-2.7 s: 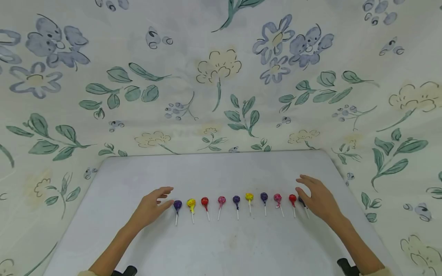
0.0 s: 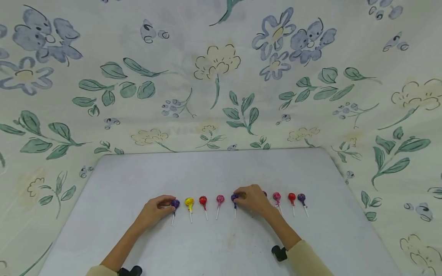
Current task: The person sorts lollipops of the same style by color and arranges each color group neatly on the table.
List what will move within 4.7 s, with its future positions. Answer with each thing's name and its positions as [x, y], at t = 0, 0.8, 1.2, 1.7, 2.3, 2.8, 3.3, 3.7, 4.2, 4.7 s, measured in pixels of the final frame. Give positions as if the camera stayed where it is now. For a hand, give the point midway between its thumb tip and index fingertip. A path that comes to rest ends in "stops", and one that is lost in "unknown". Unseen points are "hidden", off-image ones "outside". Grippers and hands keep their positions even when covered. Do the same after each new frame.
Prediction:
purple lollipop: [175, 206] [158, 200] stops
purple lollipop: [234, 200] [234, 200] [235, 200] [227, 192] [197, 183] [175, 192] [170, 197] [170, 199] [168, 200] [167, 200]
left hand: [165, 202] [149, 197] stops
right hand: [223, 196] [223, 196] [222, 196] [216, 187] [186, 179] [166, 188] [161, 192] [161, 193] [159, 195] [158, 196]

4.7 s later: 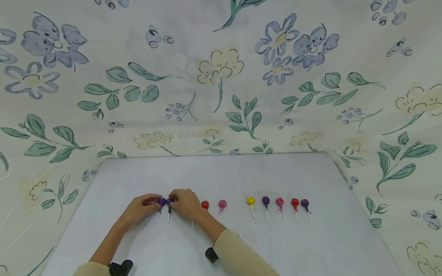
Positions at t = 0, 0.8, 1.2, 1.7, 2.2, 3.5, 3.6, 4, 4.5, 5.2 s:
left hand: [152, 200] [152, 200] [151, 198] [150, 196] [148, 195] [179, 199] [180, 200] [182, 202] stops
right hand: [160, 199] [160, 198] [163, 195] [173, 188] [185, 185] [223, 189] [225, 190] [234, 191] [239, 195] [239, 197]

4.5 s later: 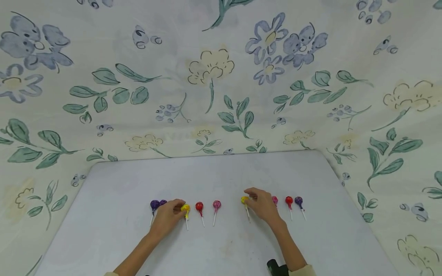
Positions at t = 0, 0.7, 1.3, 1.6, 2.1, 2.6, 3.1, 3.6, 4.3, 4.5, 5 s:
yellow lollipop: [186, 211] [186, 211] [184, 212] [170, 219] [151, 233] stops
yellow lollipop: [244, 202] [245, 201] [245, 202] [245, 202] [246, 202] [246, 202] [232, 200] [203, 213] [170, 232] [166, 233] [162, 233]
left hand: [176, 206] [177, 207] [173, 208] [161, 215] [143, 229] stops
right hand: [233, 195] [233, 198] [232, 198] [231, 199] [231, 199] [232, 200] [220, 198] [191, 210] [160, 228] [157, 229] [152, 229]

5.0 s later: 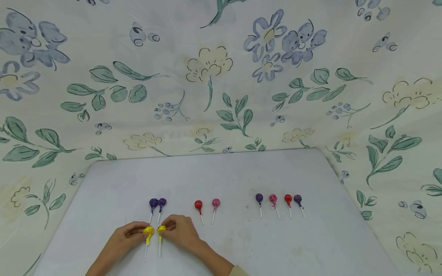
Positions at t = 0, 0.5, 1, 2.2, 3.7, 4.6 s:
left hand: [140, 227] [139, 226] [139, 227] [139, 225] [146, 204] [186, 199]
right hand: [151, 227] [148, 229] [147, 230] [148, 229] [188, 203] [233, 194]

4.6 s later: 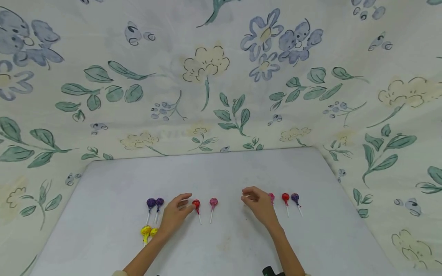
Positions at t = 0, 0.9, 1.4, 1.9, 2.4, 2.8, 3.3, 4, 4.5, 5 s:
red lollipop: [197, 205] [197, 206] [197, 205] [196, 205] [188, 203] [181, 202] stops
red lollipop: [286, 199] [285, 198] [285, 198] [283, 199] [282, 199] [282, 199] [270, 190] [221, 192] [199, 198] [191, 202]
left hand: [183, 199] [187, 201] [187, 201] [186, 202] [177, 199] [171, 198] stops
right hand: [231, 194] [266, 193] [273, 194] [271, 195] [269, 196] [269, 196] [257, 188] [210, 189] [187, 195] [180, 198]

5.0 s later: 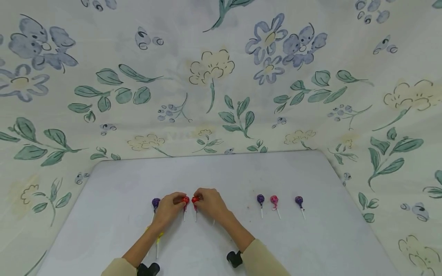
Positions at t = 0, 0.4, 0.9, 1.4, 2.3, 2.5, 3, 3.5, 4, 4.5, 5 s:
pink lollipop: [217, 205] [217, 205] [217, 205] [217, 205] [217, 205] [217, 205] [219, 204] [219, 203] [218, 204] [207, 210] [185, 220]
left hand: [175, 198] [176, 198] [176, 198] [177, 198] [183, 192] [194, 194] [209, 199] [209, 200] [208, 200] [197, 206] [175, 216]
right hand: [185, 199] [183, 199] [183, 198] [184, 197] [209, 190] [216, 189] [229, 188] [252, 186] [262, 195] stops

